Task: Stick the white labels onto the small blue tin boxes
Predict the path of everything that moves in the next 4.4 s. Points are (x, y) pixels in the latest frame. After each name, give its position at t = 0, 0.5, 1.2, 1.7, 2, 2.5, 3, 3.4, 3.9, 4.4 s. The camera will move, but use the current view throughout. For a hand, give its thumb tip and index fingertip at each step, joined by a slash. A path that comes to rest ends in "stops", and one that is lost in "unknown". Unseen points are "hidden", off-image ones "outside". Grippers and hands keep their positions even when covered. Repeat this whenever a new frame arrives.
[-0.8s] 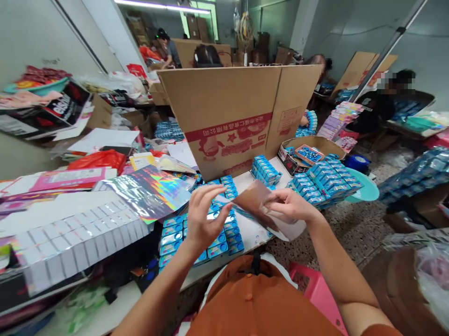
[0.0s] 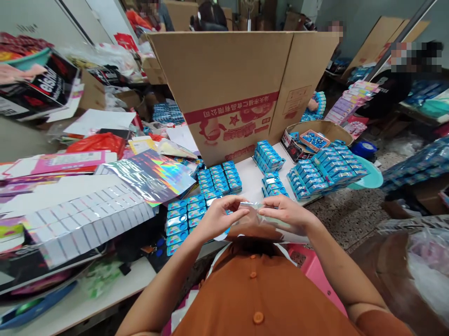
holographic label backing sheet: (251, 226) (243, 212) (216, 192) (213, 187) (204, 221) (219, 238) (237, 239) (225, 231) (235, 232) (235, 229)
left hand: (249, 211)/(250, 205) (231, 189)/(231, 189) (199, 165)/(215, 165) (174, 170)/(182, 172) (209, 176)/(208, 182) (228, 187)/(226, 192) (227, 213)/(227, 205) (217, 204)/(216, 208) (224, 205)/(223, 205) (212, 203)/(211, 200)
right hand: (261, 212)/(261, 220) (263, 200)/(264, 181) (263, 183)/(255, 185) (251, 188)/(248, 190) (252, 183)/(257, 163) (234, 195)/(233, 193) (229, 213)/(228, 212) (243, 215)/(245, 194) (255, 216)/(252, 211) (264, 214)/(263, 208)

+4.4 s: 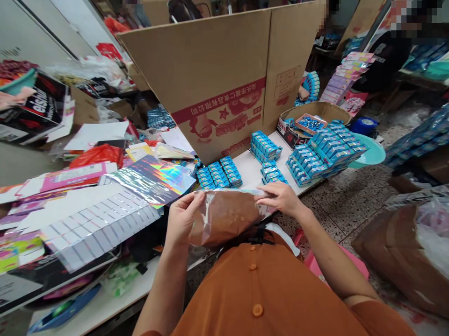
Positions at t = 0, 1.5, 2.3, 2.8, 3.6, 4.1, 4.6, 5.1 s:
holographic label backing sheet: (228, 217) (225, 235) (205, 211) (200, 223) (204, 215) stops
small white label: hidden hidden (259, 198) (292, 189) (287, 181) (290, 183) stops
left hand: (204, 195)/(204, 194) (224, 193)/(232, 197) (195, 174)/(197, 182) (214, 186)/(207, 189) (283, 185)/(281, 183) (289, 183)/(287, 185) stops
right hand: (258, 201)/(257, 196) (233, 198)/(226, 192) (265, 195)/(265, 195) (301, 188)/(302, 188) (295, 178)/(294, 180) (297, 180)/(296, 182) (297, 182)/(297, 184) (295, 184)/(295, 185)

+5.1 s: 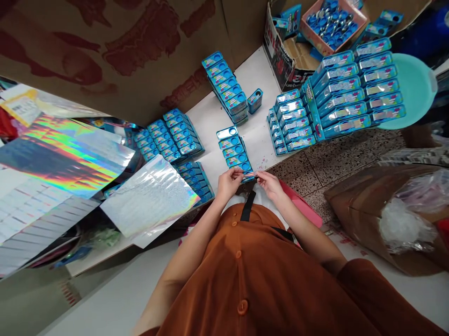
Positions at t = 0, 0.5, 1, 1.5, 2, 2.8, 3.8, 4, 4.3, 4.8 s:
holographic label backing sheet: (150, 201) (150, 201) (150, 201) (150, 201) (150, 201) (162, 201) (154, 211) (155, 213) (159, 215) (163, 215)
left hand: (244, 175)/(244, 173) (245, 176)/(244, 174) (247, 177)/(245, 174) (243, 176)/(243, 175) (240, 177)/(232, 172) (159, 156)/(155, 152) (103, 217)/(120, 202) (102, 218)/(124, 211) (109, 214)/(127, 207) (113, 215)/(134, 207)
right hand: (257, 173)/(259, 172) (256, 172)/(258, 172) (256, 172)/(258, 172) (254, 173)/(255, 172) (252, 172)/(256, 174) (259, 173)/(263, 171) (118, 218)/(127, 213) (117, 218)/(125, 213) (120, 219)/(109, 211) (128, 220)/(124, 215)

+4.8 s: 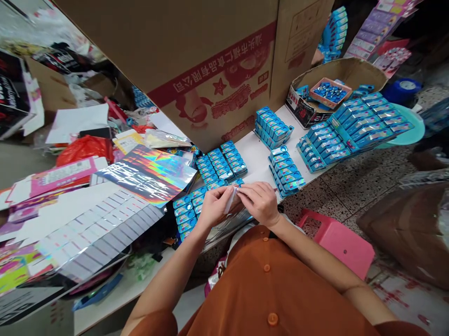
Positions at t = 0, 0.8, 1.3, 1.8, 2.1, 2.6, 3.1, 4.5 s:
holographic label backing sheet: (226, 220) (197, 200) (200, 198) (200, 198) (200, 198) (200, 198) (200, 198) (211, 195)
small white label: hidden (289, 175) (300, 173) (301, 172) (299, 172) (296, 174) (293, 176) (292, 178)
left hand: (235, 188)/(239, 189) (249, 158)/(245, 152) (297, 172)/(293, 175) (298, 170)/(295, 173) (297, 170)/(294, 172) (296, 171)/(294, 173) (296, 171)/(290, 172) (223, 167)/(217, 167)
right hand: (242, 195)/(238, 190) (302, 174)/(299, 174) (310, 171)/(307, 173) (308, 166)/(306, 168) (305, 167)/(304, 169) (302, 168)/(299, 172) (299, 170)/(300, 169) (315, 178)/(312, 178)

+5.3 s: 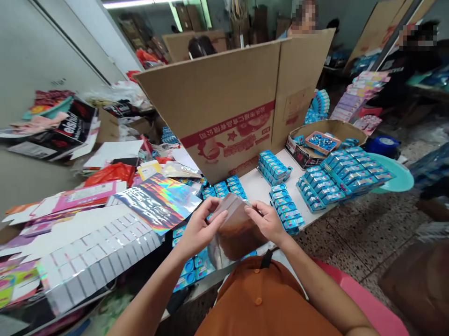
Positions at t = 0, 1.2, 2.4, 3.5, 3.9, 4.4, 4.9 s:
holographic label backing sheet: (237, 230) (230, 234) (226, 245) (182, 250) stops
left hand: (226, 213)/(226, 206) (220, 228)/(227, 212) (226, 207)/(230, 217) (288, 205)/(285, 205) stops
right hand: (247, 209)/(246, 215) (233, 221)/(231, 214) (238, 218)/(229, 215) (296, 201)/(297, 202) (300, 199)/(300, 201) (299, 200)/(299, 203) (294, 201)/(294, 204)

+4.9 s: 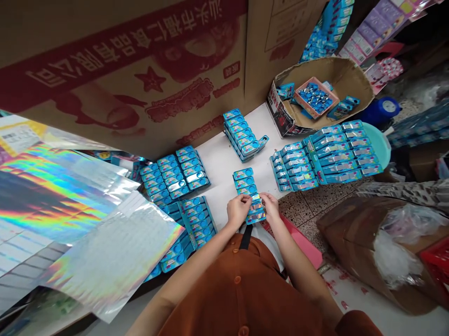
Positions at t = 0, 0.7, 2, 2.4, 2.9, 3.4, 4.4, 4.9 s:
holographic label backing sheet: (118, 254) (118, 254) (139, 265) (145, 282) (148, 292) (153, 295) (158, 254) (148, 244)
small white label: hidden hidden hidden hidden hidden hidden (183, 288) (245, 210)
left hand: (251, 199)/(251, 200) (252, 200)/(247, 195) (118, 246)/(113, 246) (103, 313)/(103, 307) outside/(131, 318) (127, 335)/(146, 305) (132, 232)/(142, 224) (211, 210)/(212, 201)
right hand: (260, 194)/(260, 196) (255, 197)/(259, 197) (211, 250)/(214, 238) (155, 302)/(163, 287) (150, 317)/(161, 311) (158, 311)/(138, 313) (179, 291)/(176, 289) (253, 214)/(253, 210)

